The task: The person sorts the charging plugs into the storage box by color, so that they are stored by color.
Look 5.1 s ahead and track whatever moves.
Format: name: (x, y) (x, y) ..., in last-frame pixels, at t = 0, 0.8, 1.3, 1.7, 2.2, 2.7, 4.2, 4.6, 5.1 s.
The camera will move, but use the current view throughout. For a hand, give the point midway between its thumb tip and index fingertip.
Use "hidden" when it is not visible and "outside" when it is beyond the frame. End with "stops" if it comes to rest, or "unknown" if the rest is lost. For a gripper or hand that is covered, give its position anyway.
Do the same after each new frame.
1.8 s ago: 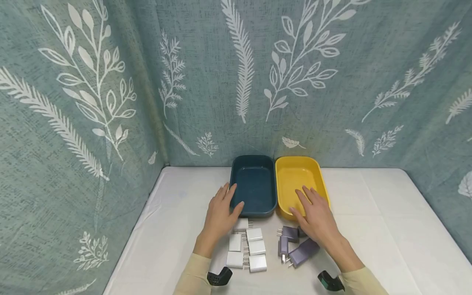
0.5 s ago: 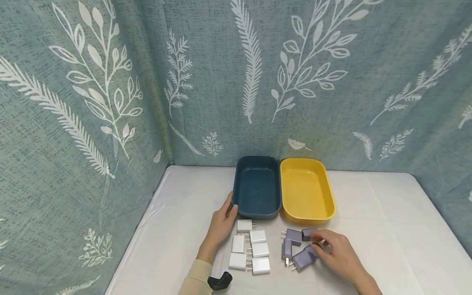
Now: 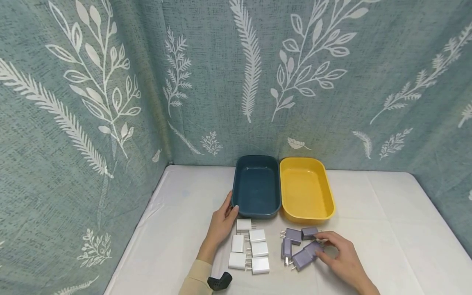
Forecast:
purple charging plug: (313, 250) (314, 250) (315, 252) (315, 253) (316, 252) (316, 251) (301, 237) (297, 233) (295, 224)
right hand: (303, 241) (305, 245) (304, 246) (304, 248) (305, 248) (305, 246) (292, 233) (287, 229) (286, 220)

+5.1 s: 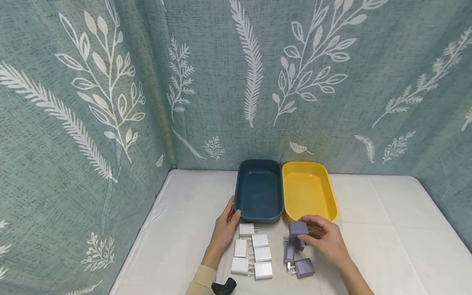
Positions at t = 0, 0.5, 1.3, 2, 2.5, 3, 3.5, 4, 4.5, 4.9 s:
purple charging plug: (298, 229) (292, 219) (282, 213) (276, 207) (273, 203) (272, 200) (267, 195) (264, 190) stops
right hand: (289, 225) (283, 217) (272, 212) (267, 204) (264, 201) (263, 198) (259, 193) (256, 189) stops

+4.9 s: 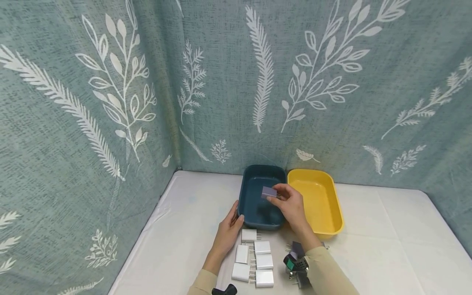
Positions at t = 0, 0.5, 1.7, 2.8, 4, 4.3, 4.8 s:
purple charging plug: (269, 193) (273, 203) stops
right hand: (260, 191) (262, 191) (272, 201) (285, 214) (297, 229) (302, 232) (306, 238)

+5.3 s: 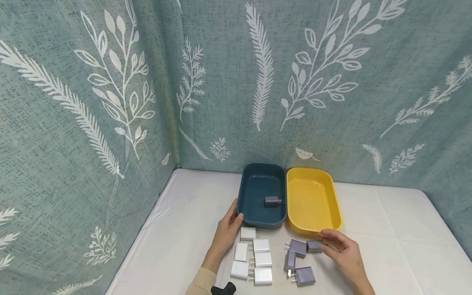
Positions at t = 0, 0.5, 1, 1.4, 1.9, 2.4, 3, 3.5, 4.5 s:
purple charging plug: (314, 247) (315, 245) (315, 245) (315, 245) (315, 245) (315, 245) (313, 242) (306, 238) (293, 227)
right hand: (309, 236) (306, 240) (305, 241) (306, 242) (305, 241) (306, 241) (304, 239) (298, 234) (284, 223)

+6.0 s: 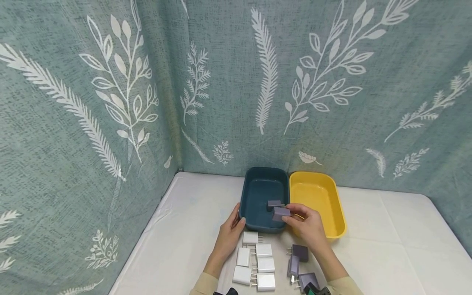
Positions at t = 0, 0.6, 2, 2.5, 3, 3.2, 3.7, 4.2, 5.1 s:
purple charging plug: (282, 214) (277, 209) (263, 219) stops
right hand: (274, 210) (269, 206) (271, 195) (274, 197) (273, 200) (275, 202) (279, 204) (281, 211) (288, 221)

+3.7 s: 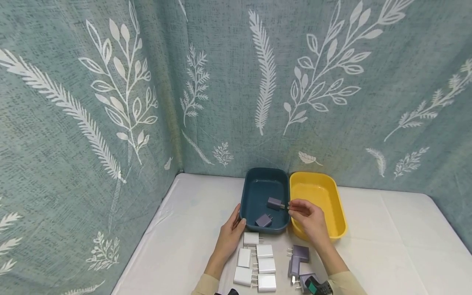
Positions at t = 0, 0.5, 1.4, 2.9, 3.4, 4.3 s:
right hand: (279, 204) (282, 212) (288, 222) (291, 243) (294, 244) (292, 249)

